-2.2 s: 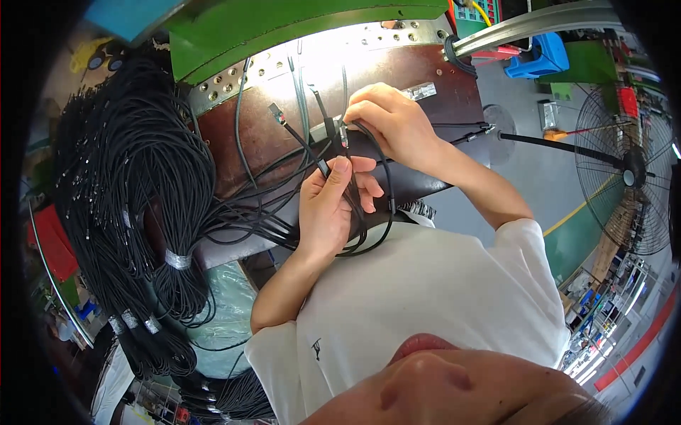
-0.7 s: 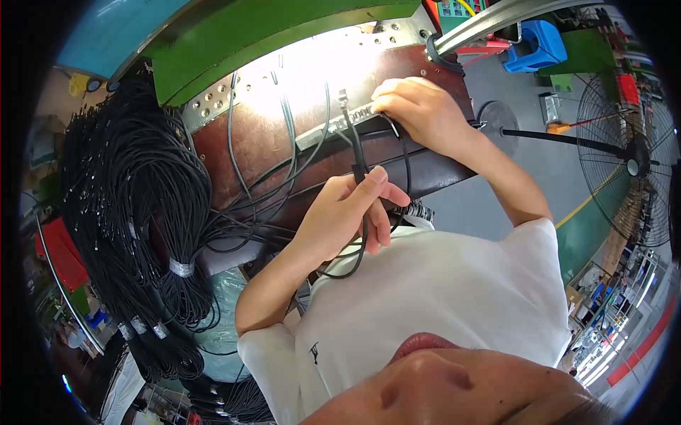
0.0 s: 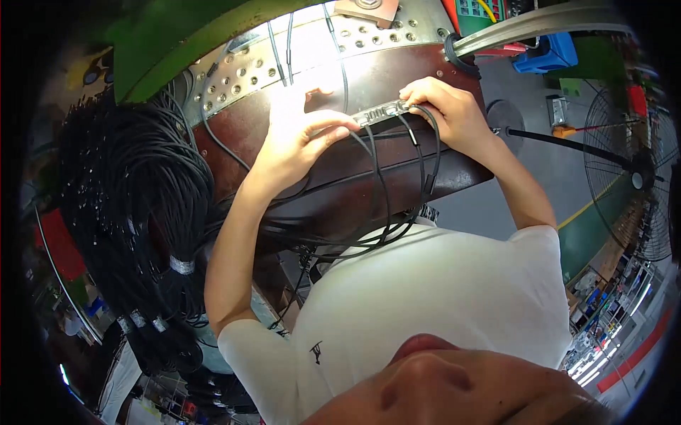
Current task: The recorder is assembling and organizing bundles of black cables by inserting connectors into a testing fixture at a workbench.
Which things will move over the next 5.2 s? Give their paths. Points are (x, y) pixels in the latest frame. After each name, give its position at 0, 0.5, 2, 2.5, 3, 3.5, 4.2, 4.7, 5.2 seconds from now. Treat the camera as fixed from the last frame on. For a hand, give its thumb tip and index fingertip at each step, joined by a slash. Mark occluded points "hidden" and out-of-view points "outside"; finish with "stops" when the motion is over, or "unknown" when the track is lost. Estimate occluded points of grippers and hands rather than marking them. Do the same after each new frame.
metal connector fixture bar: hidden hidden (332, 106) (336, 71) stops
black plastic molding runner: hidden hidden (329, 85) (343, 90) stops
handful of black connector cables: (399, 186) (394, 184) (382, 183) (307, 109) (318, 113) (326, 118) (319, 115) (312, 125) (312, 125)
left hand: (343, 136)/(351, 124) (310, 103)/(314, 84) (383, 158)/(398, 155) outside (264, 26)/(257, 7) (259, 24)/(256, 9) (249, 31)/(235, 16) (288, 257)/(282, 247) (277, 238)/(270, 227)
right hand: (413, 110)/(414, 101) (421, 113)/(420, 106) (365, 106)/(358, 86) (295, 11)/outside (304, 10)/(299, 1) (310, 14)/(307, 6) (339, 7)/(337, 1) (463, 193)/(465, 178) (448, 179)/(449, 170)

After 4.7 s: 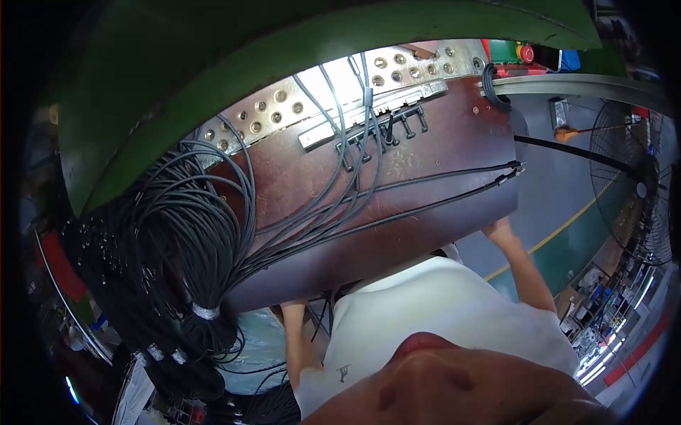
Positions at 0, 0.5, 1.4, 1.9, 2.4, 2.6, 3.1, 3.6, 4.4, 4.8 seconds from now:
taped black cable bundle: hidden hidden (137, 264) (137, 264) (137, 264) (137, 264) (137, 264) (154, 235) (157, 207) (86, 290)
single black cable: (415, 181) (415, 181) (461, 191) (446, 153) (466, 262) (436, 227) (463, 197) hidden hidden hidden
single black cable: (415, 210) (415, 210) (463, 199) (441, 178) (461, 274) (412, 242) (287, 247) hidden hidden hidden
left hand: (309, 285)/(301, 274) (294, 264)/(286, 253) (443, 192)/(440, 151) (323, 306)/(316, 306) (522, 229)/(542, 204) (496, 212)/(493, 202) (392, 204)/(373, 198) (169, 255)/(162, 243) (179, 253)/(138, 223) (79, 346)/(59, 326)
right hand: (478, 211)/(479, 196) (464, 200)/(465, 191) (494, 185)/(498, 176) (502, 159)/(502, 147) (533, 220)/(537, 217) (526, 207)/(527, 204) (541, 149)/(537, 145) (416, 102)/(415, 77) (112, 188)/(106, 179) (80, 291)/(81, 284)

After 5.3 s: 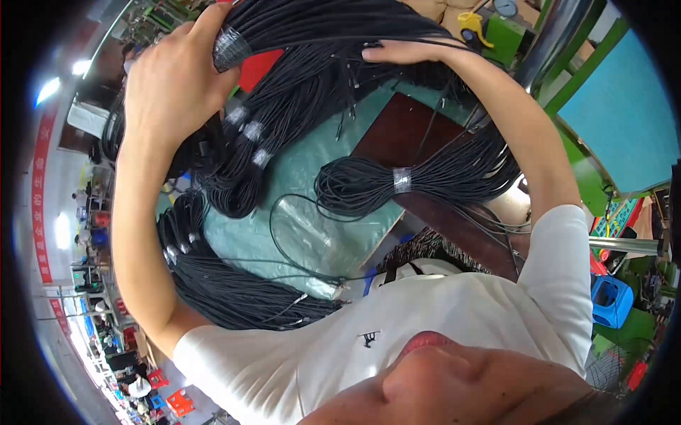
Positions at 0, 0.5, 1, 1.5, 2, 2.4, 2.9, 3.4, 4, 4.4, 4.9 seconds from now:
taped black cable bundle: (319, 21) (355, 76) (355, 103) (362, 108) (353, 134) (376, 135) (376, 135) (376, 135) (376, 135) (356, 136) (340, 79)
handful of black connector cables: (536, 221) (536, 221) (536, 221) (536, 221) (536, 221) (536, 221) (534, 221) (531, 218) (504, 176) hidden hidden
left hand: (221, 63)/(226, 7) (244, 90)/(240, 54) (257, 128)/(247, 91) (252, 137)/(239, 109) (278, 176)/(263, 156) (449, 158)/(462, 153) (555, 162)/(556, 167) (551, 171)/(547, 175) (512, 157)/(513, 169) (302, 178)/(295, 139) (253, 97)/(249, 59)
right hand: (366, 55)/(359, 31) (457, 116)/(430, 124) (451, 99)/(436, 112) (470, 119)/(460, 122) (502, 169)/(483, 167) (592, 170)/(588, 172) (585, 165)/(581, 164) (581, 185)/(580, 169) (563, 168)/(564, 160) (553, 177)/(552, 166) (414, 158)/(405, 145)

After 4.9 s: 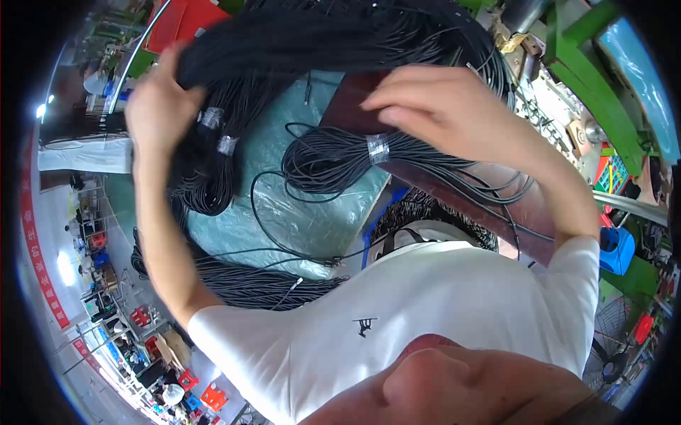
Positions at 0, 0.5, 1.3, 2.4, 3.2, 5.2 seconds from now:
black plastic molding runner: (542, 172) (542, 172) (542, 172) (525, 141) hidden (546, 122)
taped black cable bundle: (426, 152) (426, 152) (426, 152) (437, 107) (434, 92) (434, 92)
taped black cable bundle: (287, 42) hidden (244, 41) (305, 5) stops
taped black cable bundle: hidden (224, 296) hidden hidden (248, 291) (489, 200)
right hand: (389, 122)/(375, 107) outside (514, 225)/(535, 201) (541, 163)/(547, 152) (582, 230)/(584, 229) (514, 226)/(540, 204)

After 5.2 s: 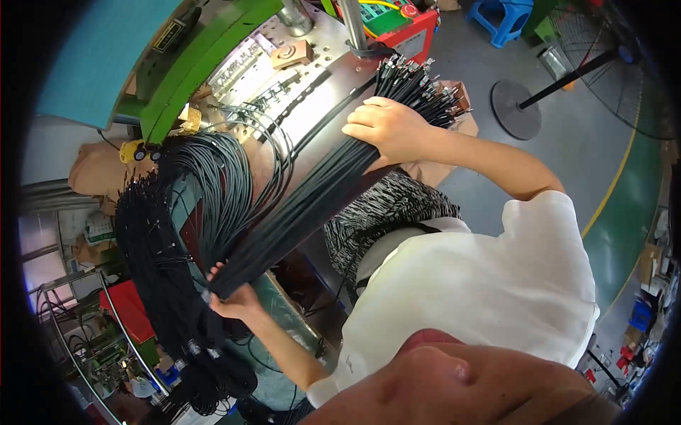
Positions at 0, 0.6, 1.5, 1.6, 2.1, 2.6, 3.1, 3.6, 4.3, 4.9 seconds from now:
metal connector fixture bar: (295, 103) (295, 103) (291, 117) (293, 111) (296, 103) (317, 107) (302, 122) (307, 129) (308, 127) (314, 129)
handful of black connector cables: hidden hidden (301, 120) (305, 123) (311, 128) (377, 127) (310, 161) (303, 187) (313, 177) (321, 175)
left hand: (212, 298)/(210, 276) (205, 276)/(229, 285) (302, 145)/(288, 134) (296, 144)/(287, 142) (295, 150)/(288, 142) (380, 117)/(391, 134) (311, 159)/(325, 153) (288, 177)/(306, 169) (298, 169)/(321, 163) (294, 159)/(327, 152)
right hand: (371, 168)/(349, 131) (373, 149)/(347, 105) (305, 105)/(292, 94) (306, 99)/(294, 90) (317, 87)/(311, 82) (333, 88)/(324, 86) (304, 146)/(304, 156) (313, 130)/(306, 124) (312, 133)/(304, 126) (327, 126)/(320, 124)

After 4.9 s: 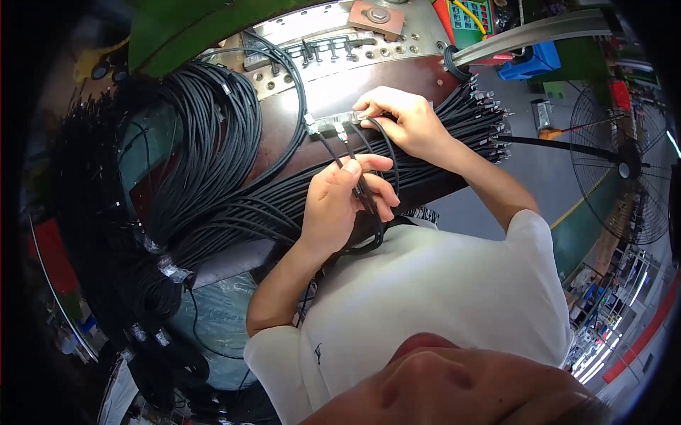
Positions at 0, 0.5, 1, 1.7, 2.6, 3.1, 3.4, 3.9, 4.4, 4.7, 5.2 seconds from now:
handful of black connector cables: (362, 183) (383, 188) (384, 180) (392, 177) (400, 174) (399, 172) (397, 172) (348, 132) (316, 125) (319, 127) (317, 117)
left hand: (351, 162)/(385, 165) (378, 158)/(408, 171) (391, 158)/(419, 180) (336, 128)/(332, 106) (330, 135)/(329, 114) (330, 135)/(328, 114) (330, 146)/(330, 118) (326, 47)/(353, 65) (261, 30)/(263, 21) (271, 31)/(272, 17) (274, 32)/(257, 16)
right hand: (376, 119)/(371, 115) (383, 141)/(381, 131) (394, 117)/(390, 106) (416, 115)/(415, 104) (418, 119)/(412, 108) (427, 121)/(413, 112) (419, 114)/(406, 100) (323, 35)/(309, 26) (326, 15)/(325, 9) (342, 11)/(343, 5) (354, 22)/(352, 2)

